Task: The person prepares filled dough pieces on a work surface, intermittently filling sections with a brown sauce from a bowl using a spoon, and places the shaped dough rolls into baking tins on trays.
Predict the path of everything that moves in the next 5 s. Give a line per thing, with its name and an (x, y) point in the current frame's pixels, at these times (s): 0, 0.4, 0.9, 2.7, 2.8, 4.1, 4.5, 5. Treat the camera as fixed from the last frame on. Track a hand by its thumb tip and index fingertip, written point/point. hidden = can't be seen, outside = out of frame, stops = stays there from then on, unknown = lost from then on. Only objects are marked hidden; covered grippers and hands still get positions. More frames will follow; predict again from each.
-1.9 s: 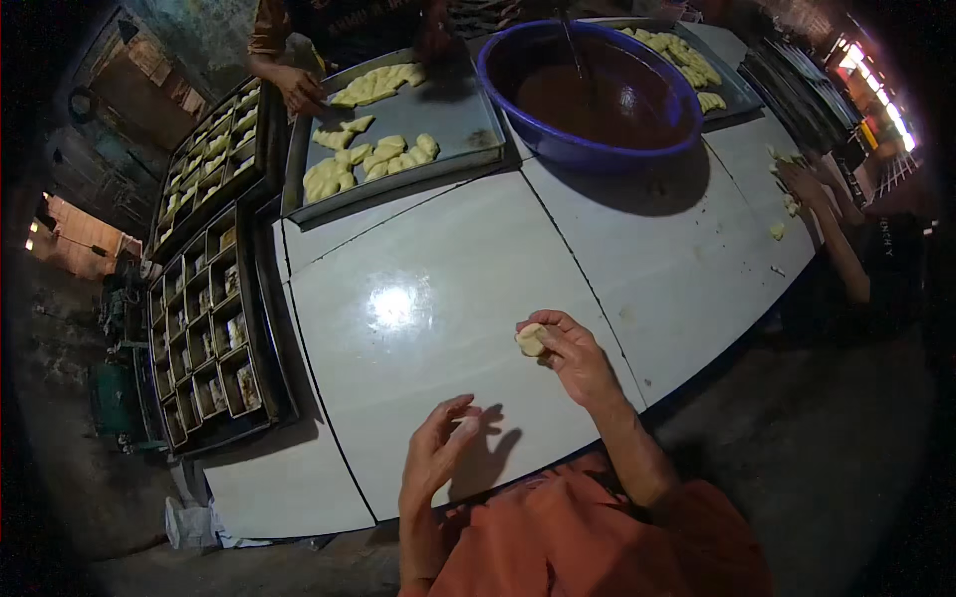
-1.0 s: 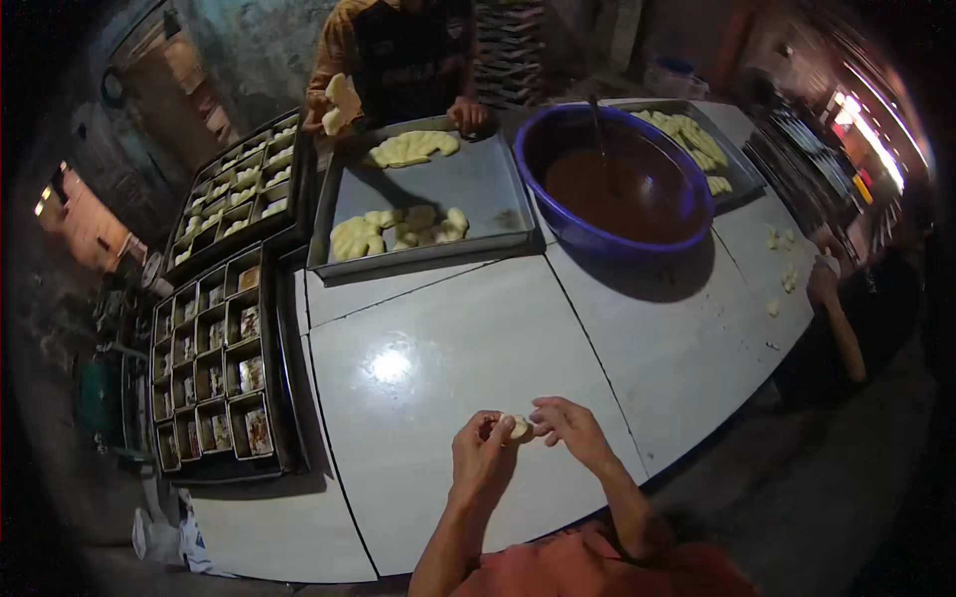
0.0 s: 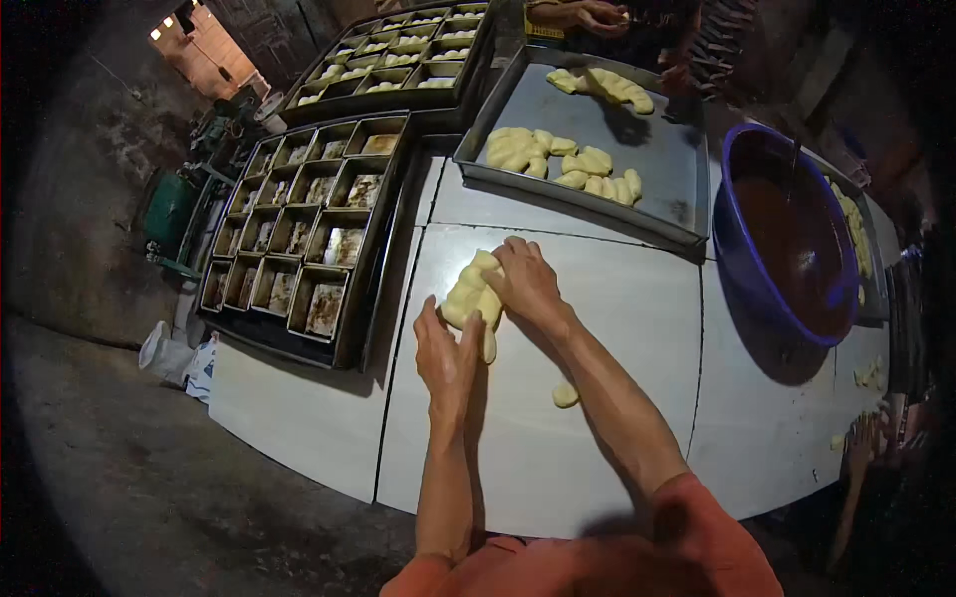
large lumpy clump of dough: (474, 298) (455, 371) (440, 435) stops
small dough piece: hidden hidden hidden (598, 431) (601, 432) (677, 417) (655, 421) (676, 367)
left hand: (475, 314)/(445, 311) (432, 373)/(431, 353) (432, 436)/(418, 405) (397, 463)/(385, 455) (397, 461)/(385, 454) (285, 487)/(279, 486) (638, 432)/(634, 398) (677, 369)/(675, 360)
right hand: (492, 273)/(500, 255) (491, 352)/(484, 310) (494, 416)/(504, 401) (589, 439)/(590, 416) (594, 440)/(595, 419) (680, 422)/(679, 404) (663, 421)/(656, 411) (785, 360)/(773, 349)

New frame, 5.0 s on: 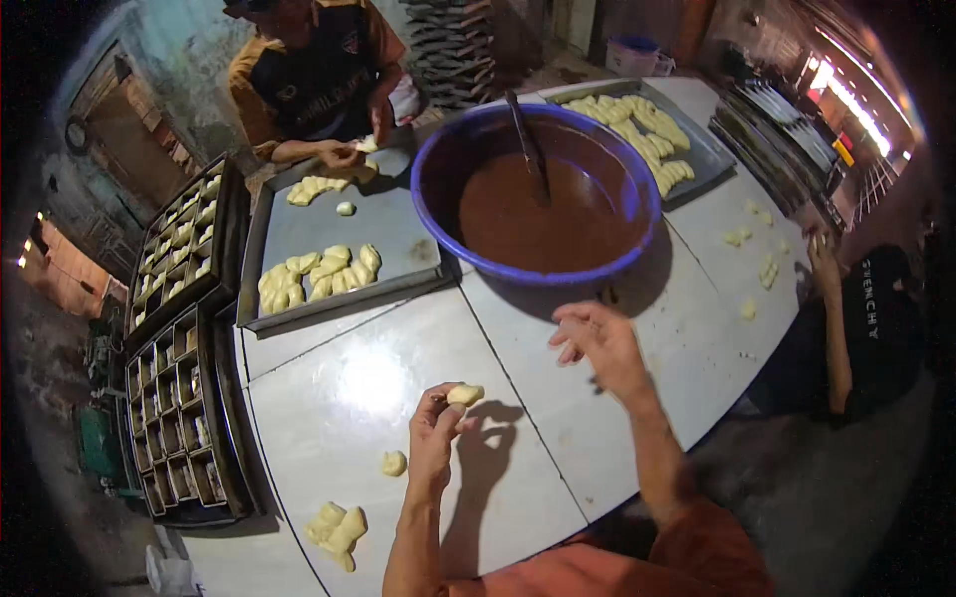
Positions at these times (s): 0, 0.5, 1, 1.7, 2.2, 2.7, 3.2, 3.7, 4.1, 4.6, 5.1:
small dough piece: (465, 394) (468, 280) (459, 271) (461, 265) hidden hidden hidden hidden hidden hidden hidden
long-handled spoon: (529, 149) (540, 156) (553, 162) (571, 237) (468, 211) (480, 233) (482, 227) (551, 164) (544, 225) (522, 232) (539, 220)
left hand: (461, 397)/(464, 387) (470, 250)/(475, 274) (469, 243)/(478, 256) (467, 242)/(477, 256) (464, 243)/(475, 257) (464, 242)/(473, 256) (465, 243)/(472, 257) (466, 248)/(473, 254) (461, 250)/(470, 258) (457, 256)/(464, 258) (459, 248)/(467, 254)
right hand: (570, 321)/(558, 316) (522, 140)/(541, 130) (531, 77)/(533, 87) (628, 149)/(605, 189) (465, 168)/(493, 190) (503, 191)/(520, 223) (523, 172)/(528, 206) (559, 52)/(554, 79) (573, 148)/(575, 190) (531, 157)/(539, 188) (562, 139)/(561, 175)

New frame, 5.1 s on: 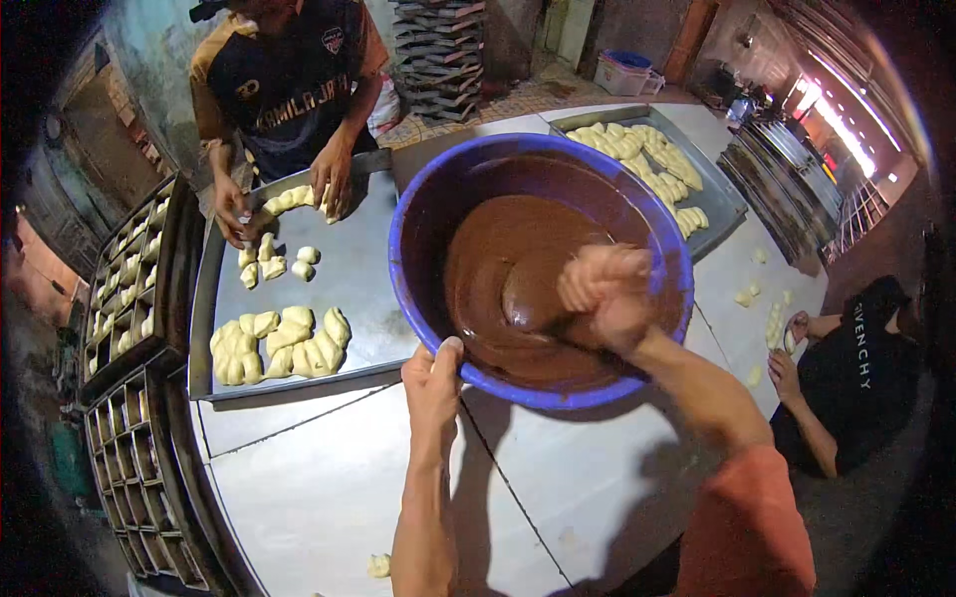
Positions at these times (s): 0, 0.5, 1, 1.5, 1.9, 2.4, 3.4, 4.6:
long-handled spoon: (565, 319) (488, 199) (544, 218) (511, 303) (503, 227) (466, 246) (537, 281) (672, 258)
left hand: (454, 338)/(464, 344) (461, 336)/(470, 351) (474, 333)/(487, 337) (454, 339)/(463, 338) stops
right hand: (611, 216)/(598, 258) (464, 117)/(478, 133) (549, 168)/(553, 183) (550, 252)/(551, 281) (518, 167)/(513, 150) (439, 196)/(457, 203) (557, 268)/(536, 233) (714, 161)/(691, 195)

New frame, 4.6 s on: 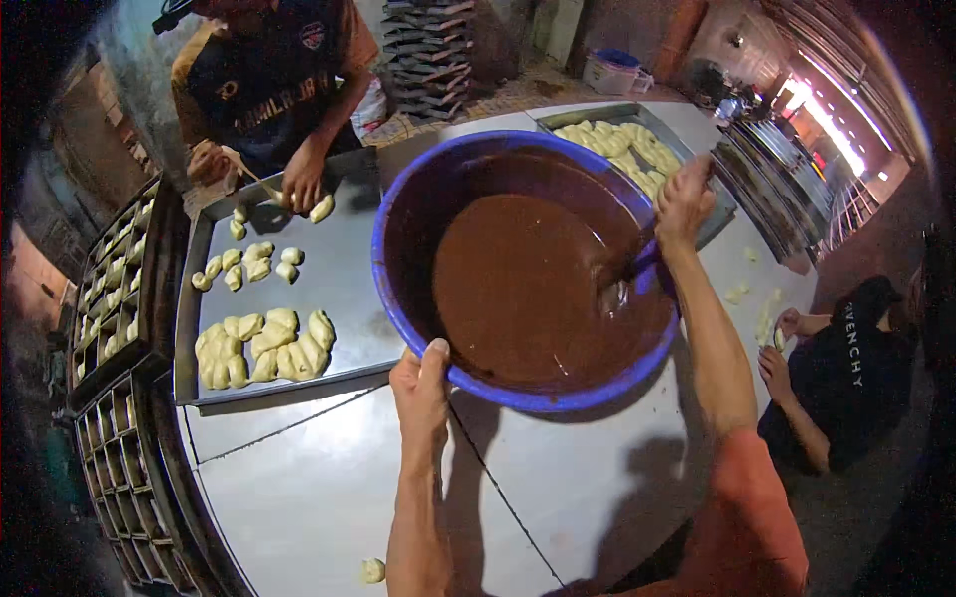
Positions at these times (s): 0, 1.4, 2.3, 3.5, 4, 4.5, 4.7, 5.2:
small dough piece: hidden (434, 503) (379, 589) outside (526, 319) (519, 312) (511, 342) (503, 385)
long-handled spoon: (642, 254) (621, 225) stops
left hand: (428, 341)/(437, 344) (447, 510)/(428, 483) outside/(377, 574) outside/(378, 567) (383, 595)/(374, 568) (363, 585)/(361, 568) (367, 581)/(364, 565) (387, 567)/(392, 545)
right hand: (684, 156)/(661, 190) (650, 170)/(643, 187) outside/(372, 579) outside/(385, 591) (524, 317)/(523, 313) (515, 326)/(515, 314) (512, 350)/(514, 337) (502, 354)/(494, 364)

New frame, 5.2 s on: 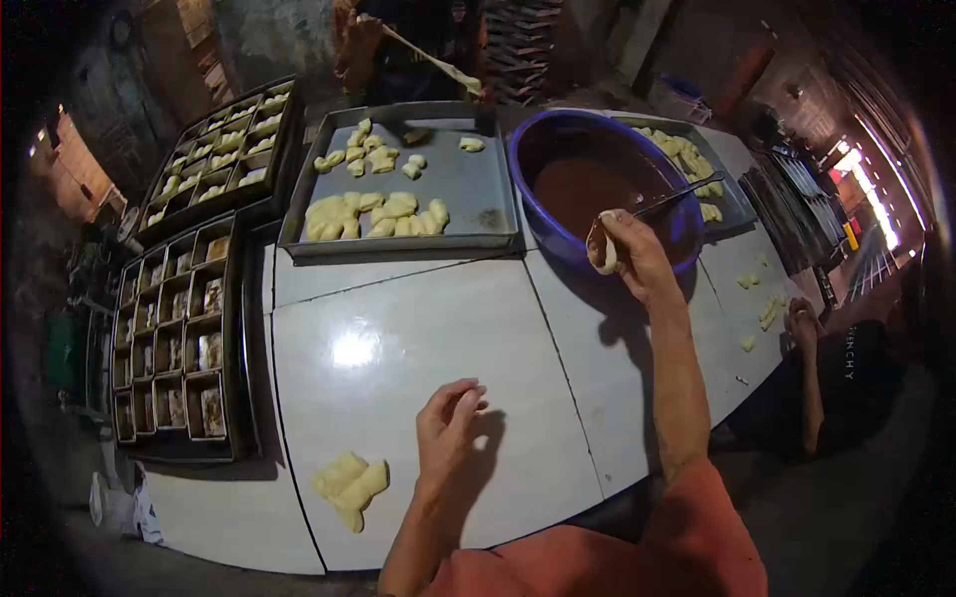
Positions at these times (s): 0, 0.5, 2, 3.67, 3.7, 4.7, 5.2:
large lumpy clump of dough: (351, 487) (351, 487) (351, 487) (346, 467) (347, 470) (344, 488) (344, 488)
small dough piece: (602, 243) (499, 381) (452, 425) hidden hidden hidden hidden
small dough piece: hidden hidden hidden (430, 438) (432, 438) (599, 263) (588, 238)
left hand: (473, 391)/(475, 381) (472, 381)/(482, 378) (441, 418)/(452, 401) (384, 481)/(357, 460) (392, 479)/(360, 456) (540, 402)/(526, 376) (475, 414)/(472, 401)
right hand: (607, 220)/(598, 229) (527, 361)/(508, 356) (456, 404)/(465, 405) (435, 442)/(432, 419) (433, 442)/(432, 419) (622, 247)/(621, 241) (585, 247)/(584, 245)

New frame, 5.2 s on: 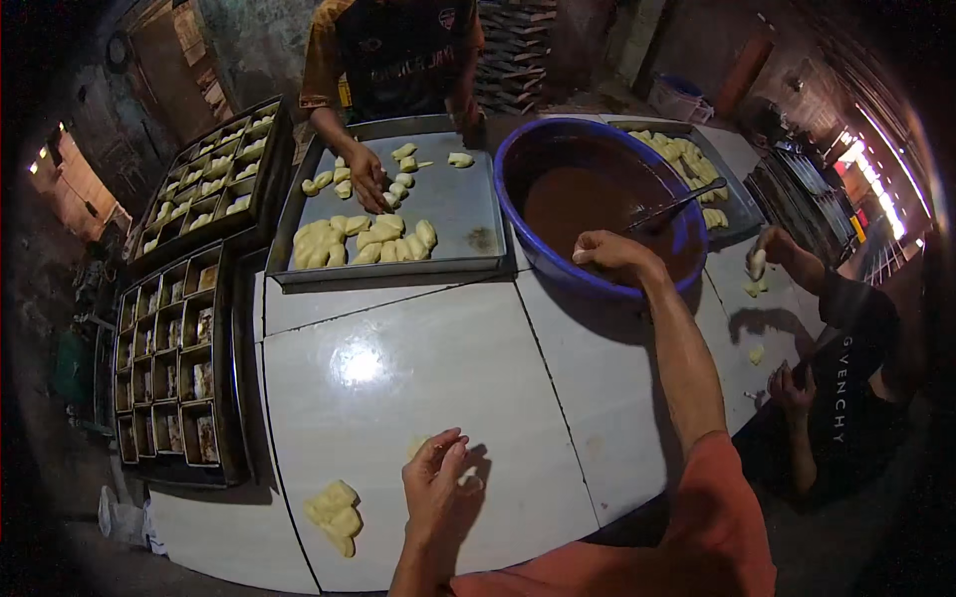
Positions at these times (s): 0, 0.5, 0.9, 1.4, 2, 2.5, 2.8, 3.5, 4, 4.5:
small dough piece: (583, 252) (603, 253) (524, 373) (458, 405) (457, 441) (464, 464) (457, 471) hidden hidden (463, 471)
small dough piece: hidden hidden hidden hidden hidden hidden hidden (402, 466) (464, 452) (518, 404)
left hand: (461, 445)/(460, 430) (499, 426)/(498, 412) (495, 374)/(517, 366) (457, 405)/(461, 392) (455, 435)/(461, 416) (445, 444)/(452, 434) (348, 489)/(328, 472) (350, 504)/(332, 482) (460, 478)/(425, 433) (552, 429)/(507, 365)
right hand: (580, 262)/(579, 259) (596, 234)/(595, 240) (544, 339)/(535, 330) (473, 411)/(470, 403) (464, 427)/(467, 420) (479, 461)/(474, 447) (464, 458)/(466, 436) (398, 466)/(397, 444) (464, 453)/(470, 436) (548, 370)/(538, 367)

